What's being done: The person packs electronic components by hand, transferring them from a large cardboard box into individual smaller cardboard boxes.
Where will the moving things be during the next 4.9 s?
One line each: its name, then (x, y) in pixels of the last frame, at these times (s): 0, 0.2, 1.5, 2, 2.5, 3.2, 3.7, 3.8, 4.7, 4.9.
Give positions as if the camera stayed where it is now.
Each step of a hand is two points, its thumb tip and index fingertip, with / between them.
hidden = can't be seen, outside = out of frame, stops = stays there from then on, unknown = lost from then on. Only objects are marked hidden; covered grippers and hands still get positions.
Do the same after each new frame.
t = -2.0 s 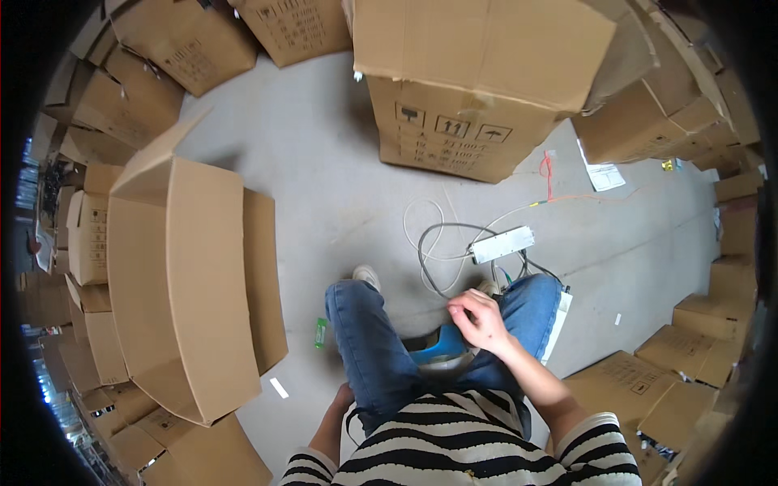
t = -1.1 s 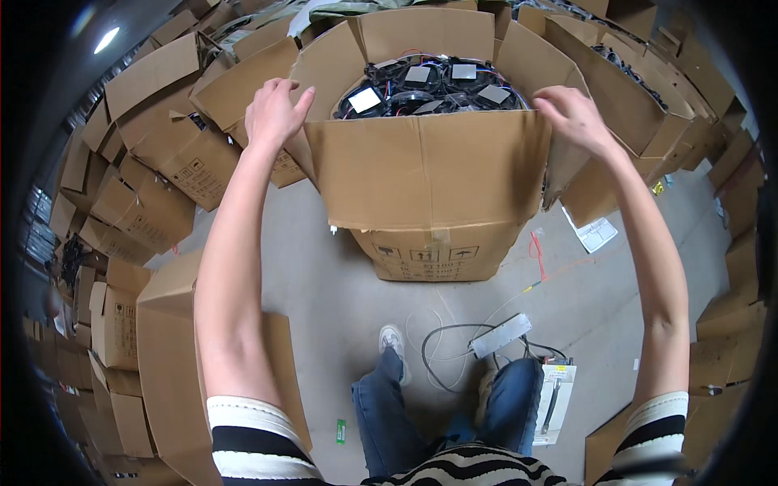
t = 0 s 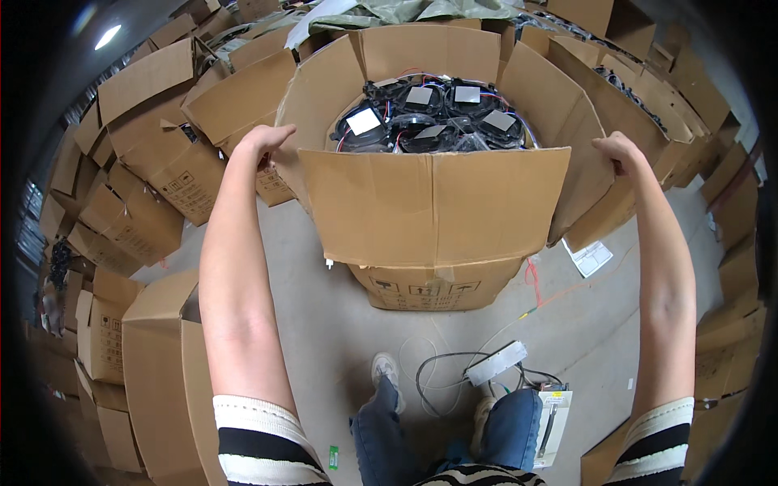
large cardboard box of lamps: (433, 180) (431, 178) (432, 292) (437, 361) (424, 332) (437, 363) (441, 375) (443, 376) (433, 380) (444, 397)
left hand: (291, 130)/(275, 151) (284, 140)/(269, 151) (247, 365)/(242, 363) (257, 417)/(256, 410) (295, 446)/(297, 445) (273, 435)/(278, 439) (273, 437)/(277, 436) (273, 436)/(276, 435) (319, 472)/(322, 467) (324, 477)/(328, 475)
right hand: (592, 140)/(599, 152) (596, 151)/(599, 163) (618, 333)/(620, 327) (613, 395)/(615, 397) (586, 416)/(585, 431) (595, 414)/(591, 415) (594, 417)/(590, 414) (593, 417)/(589, 415) (553, 454)/(553, 448) (542, 462)/(540, 456)

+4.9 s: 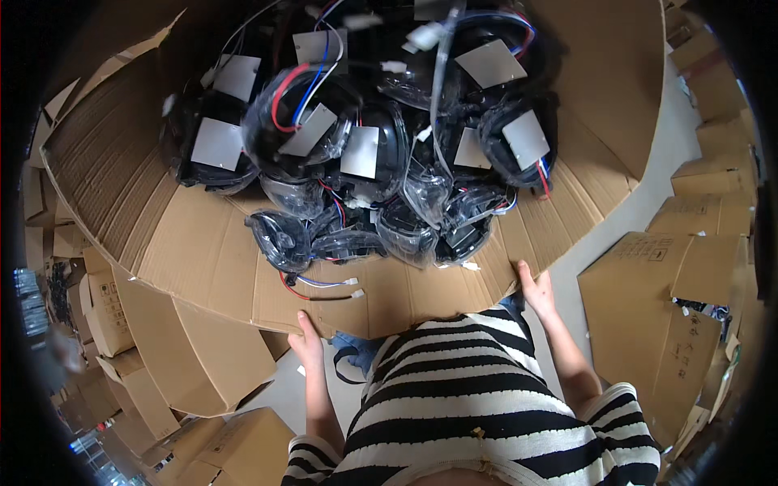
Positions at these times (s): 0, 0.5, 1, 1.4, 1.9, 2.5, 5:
clear-lens lamp in plastic film: (428, 194) (429, 200) (448, 234) (416, 304) (409, 301) (359, 274) (396, 279)
strip of clear tape: hidden hidden (452, 264) (451, 264) (449, 265) (446, 265) (581, 70)
left hand: (301, 312)/(309, 316) (331, 351)/(322, 363) (384, 299)/(379, 296) (422, 305)/(429, 270) (426, 306)/(420, 280) (381, 287)/(368, 257) unknown
right hand: (524, 263)/(522, 259) (447, 233)/(458, 209) (450, 239)/(452, 226) (444, 308)/(443, 291) (441, 304)/(436, 283) (496, 212)/(497, 196) unknown

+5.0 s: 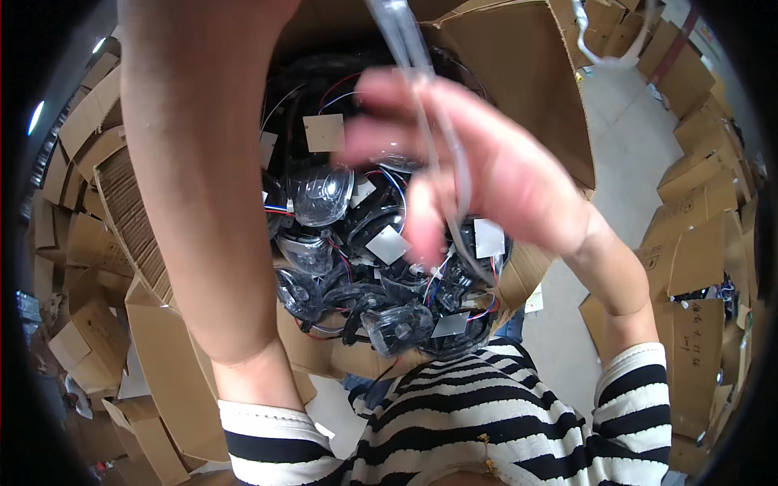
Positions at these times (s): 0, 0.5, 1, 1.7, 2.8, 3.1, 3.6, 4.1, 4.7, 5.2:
large cardboard box of lamps: (359, 200) (359, 200) (359, 200) (361, 246) (354, 215) (346, 212) (325, 232) (351, 194) (364, 187) (365, 215)
empty open cardboard box: (182, 371) (182, 371) (182, 371) (182, 371) (182, 371) (182, 371) (182, 371) (182, 371) (198, 391) (236, 416)
strip of clear tape: (432, 134) (577, 274) (606, 315) hidden hidden hidden hidden hidden hidden hidden

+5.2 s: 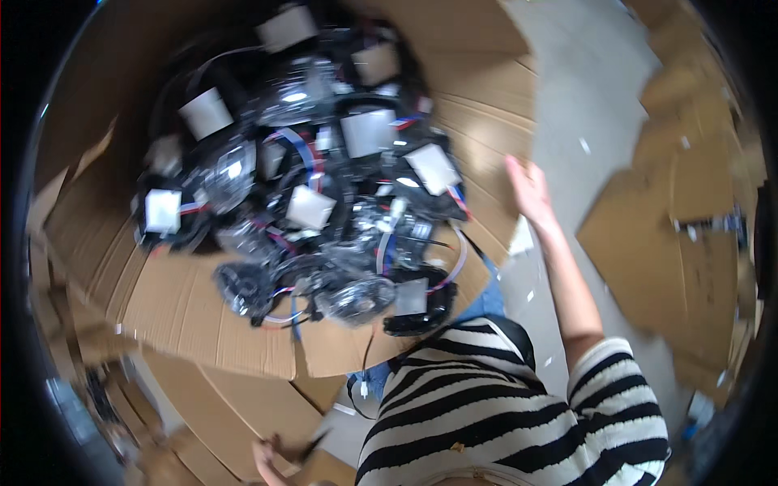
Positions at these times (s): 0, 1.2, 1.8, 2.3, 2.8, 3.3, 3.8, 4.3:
large cardboard box of lamps: (298, 182) (269, 193) (257, 191) (245, 185) (254, 181) (272, 194) (323, 210) (323, 210)
empty open cardboard box: (237, 413) (252, 420) stops
test lead with white connector: hidden (463, 205) (445, 218) (442, 221) (482, 218) (541, 266) (439, 355) (517, 302)
left hand: (270, 434)/(274, 439) (213, 358)/(209, 357) (218, 362)/(220, 368) (207, 343)/(207, 347) (217, 359)/(217, 360) (219, 357)/(221, 356) (448, 367)/(459, 340) (487, 345)/(476, 341)
right hand: (507, 160)/(502, 165) (472, 222)/(468, 220) (453, 231)/(449, 227) (448, 230)/(452, 228) (491, 229)/(484, 237) (613, 304)/(605, 306) (489, 383)/(491, 383) (503, 334)/(490, 326)

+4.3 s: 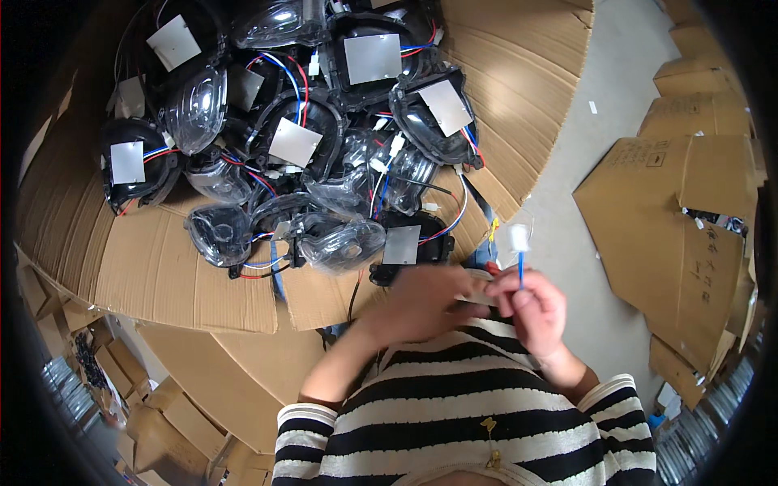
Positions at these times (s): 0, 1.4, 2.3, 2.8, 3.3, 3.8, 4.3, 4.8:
test lead with white connector: (520, 261) (478, 317) (476, 300) (534, 292) (483, 348) (470, 318) (501, 317) (425, 340)
black lamp with metal plate and wires: (410, 248) (379, 253) (384, 254) (378, 252) (376, 262) (379, 262) (280, 284) (210, 347)
left hand: (483, 308)/(470, 302) (412, 298)/(421, 285) (399, 299)/(403, 283) (384, 298)/(401, 283) (365, 301)/(368, 292) (366, 297)/(370, 286) (166, 457)/(163, 449) (193, 353)/(192, 349)
right hand: (504, 299)/(490, 289) (487, 318)/(484, 313) (476, 311)/(476, 314) (539, 292)/(540, 290) (493, 340)/(493, 341) (489, 317)/(489, 323) (508, 318)/(505, 312) (444, 333)/(433, 334)

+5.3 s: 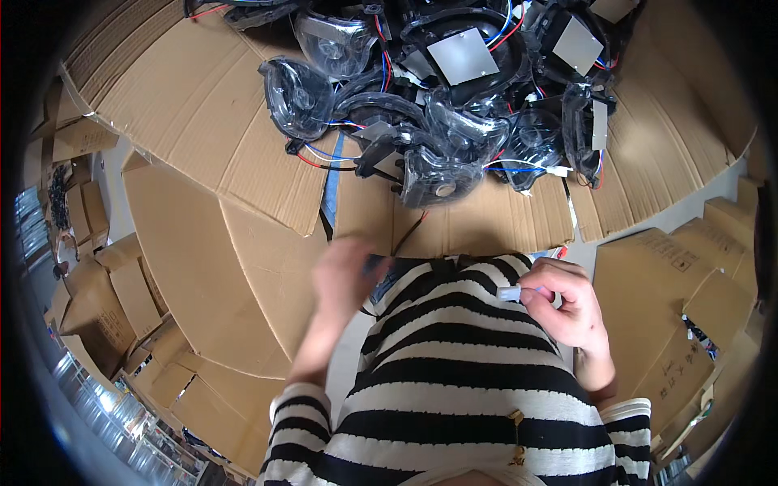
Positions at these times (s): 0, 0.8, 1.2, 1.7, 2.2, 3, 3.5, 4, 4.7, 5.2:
test lead with white connector: (511, 294) (516, 307) (530, 307) (520, 278) (489, 311) (508, 293) (487, 297) (483, 299) (537, 297) (546, 316)
black lamp with metal plate and wires: (389, 156) (410, 206) (430, 207) (434, 208) (418, 215) (408, 224) (402, 204) (424, 202) (415, 231) (199, 224)
left hand: (384, 261)/(370, 252) (420, 264)/(443, 239) (469, 274)/(487, 263) (462, 268)/(483, 252) (442, 311)/(457, 296) (357, 225)/(372, 225) (396, 230)/(395, 210) (427, 288)/(458, 242) (237, 335)/(224, 299) (194, 245)/(193, 240)
right hand: (527, 297)/(526, 294) (535, 304)/(533, 302) (545, 305)/(547, 301) (529, 287)/(534, 284) (503, 314)/(504, 310) (518, 296)/(515, 296) (504, 298)/(505, 296) (498, 304)/(503, 301) (549, 303)/(551, 303) (559, 319)/(561, 320)

